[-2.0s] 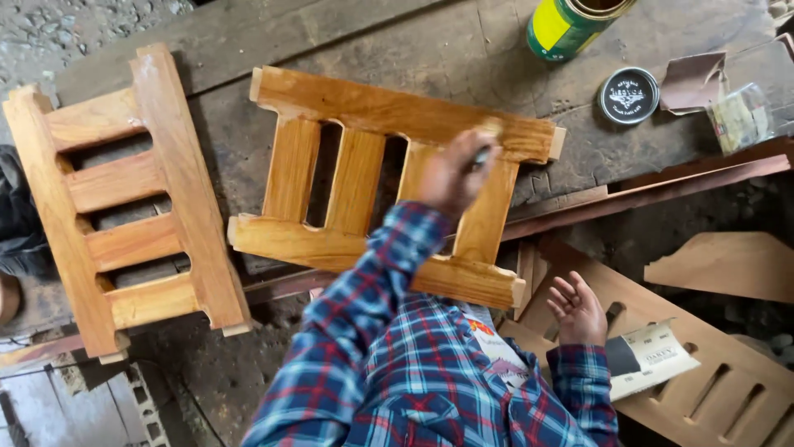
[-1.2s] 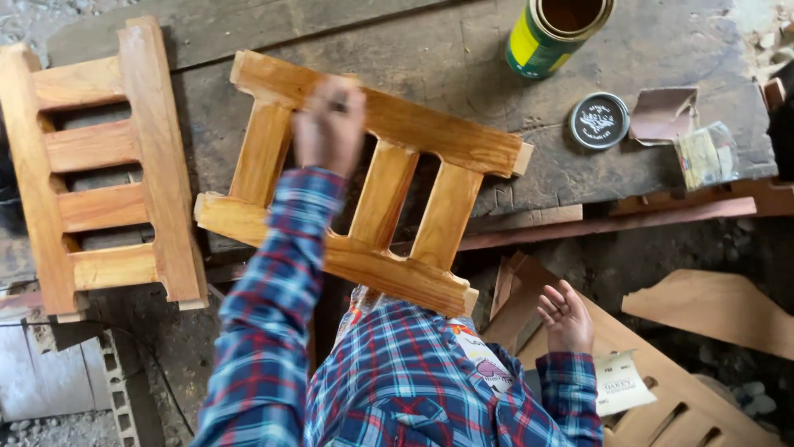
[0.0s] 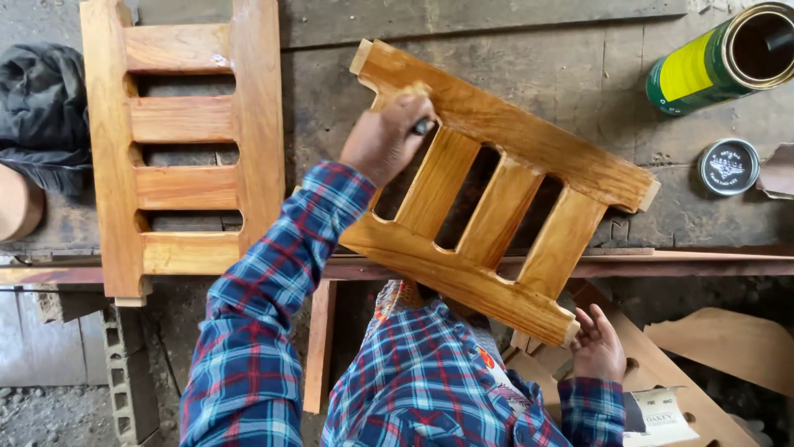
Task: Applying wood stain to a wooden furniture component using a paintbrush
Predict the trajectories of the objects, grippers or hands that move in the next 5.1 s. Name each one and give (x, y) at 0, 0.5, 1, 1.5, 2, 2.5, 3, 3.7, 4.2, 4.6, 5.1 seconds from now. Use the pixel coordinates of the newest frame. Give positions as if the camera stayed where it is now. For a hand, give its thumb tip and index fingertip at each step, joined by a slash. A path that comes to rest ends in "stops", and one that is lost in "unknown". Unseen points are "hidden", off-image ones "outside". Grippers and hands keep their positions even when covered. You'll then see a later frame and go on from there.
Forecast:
paintbrush with yellow and black handle: (419, 109) (332, 62) (424, 103) (338, 101) (365, 84) (383, 142) (429, 175) (440, 220) (521, 217) (536, 176) (534, 252)
left hand: (418, 130)/(422, 121) (323, 35)/(314, 32) (427, 111)/(430, 104) (322, 80)/(316, 83) (355, 61)/(337, 72) (388, 115)/(371, 131) (440, 161)/(428, 175) (454, 191)/(439, 215) (531, 201)/(512, 218) (551, 163)/(524, 184) (548, 235)/(525, 250)
right hand: (603, 317)/(593, 305) (606, 323)/(596, 310) (593, 307)/(585, 296) (590, 306)/(583, 297) (590, 313)/(583, 302) (603, 323)/(597, 311) (622, 333)/(616, 320) (659, 320)/(650, 306) (670, 321)/(659, 307) stops

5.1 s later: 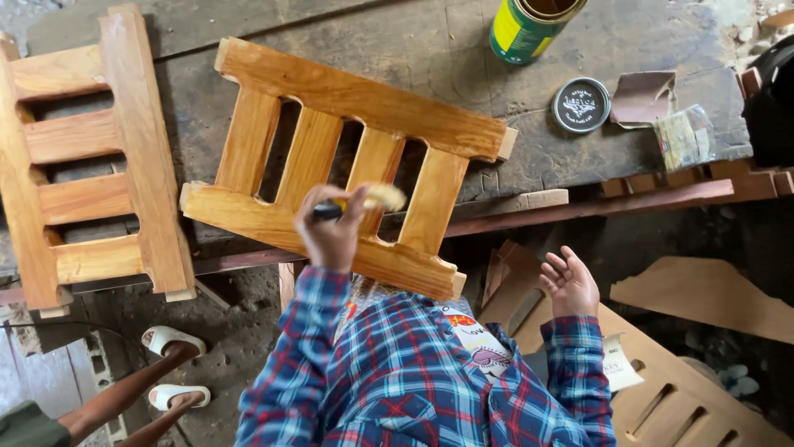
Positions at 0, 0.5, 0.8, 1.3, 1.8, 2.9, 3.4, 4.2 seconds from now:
paintbrush with yellow and black handle: (361, 204) (435, 230) (427, 217) (413, 247) (439, 127) (208, 48) (113, 156) (210, 243)
left hand: (368, 186)/(354, 203) (452, 225)/(433, 233) (438, 210)/(423, 222) (429, 237)/(413, 245) (440, 114)/(435, 118) (207, 33)/(202, 37) (90, 142)/(96, 152) (174, 258)/(187, 260)
right hand: (571, 260)/(564, 249) (550, 267)/(543, 256) (558, 263)/(551, 252) (493, 274)/(485, 267) (497, 284)/(491, 275) (483, 285)/(473, 279) (519, 223)/(518, 214) (510, 166)/(524, 129)

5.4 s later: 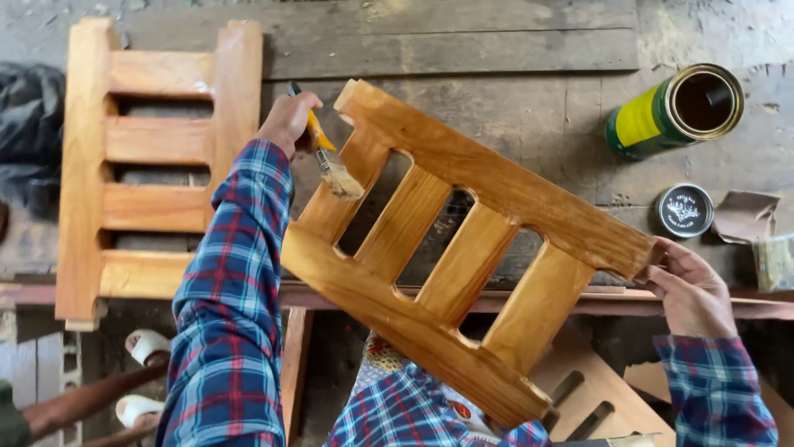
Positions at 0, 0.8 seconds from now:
paintbrush with yellow and black handle: (321, 147) (275, 133)
left hand: (317, 101)/(309, 108) (291, 56)/(296, 83)
right hand: (651, 270)/(655, 238) (682, 291)/(698, 259)

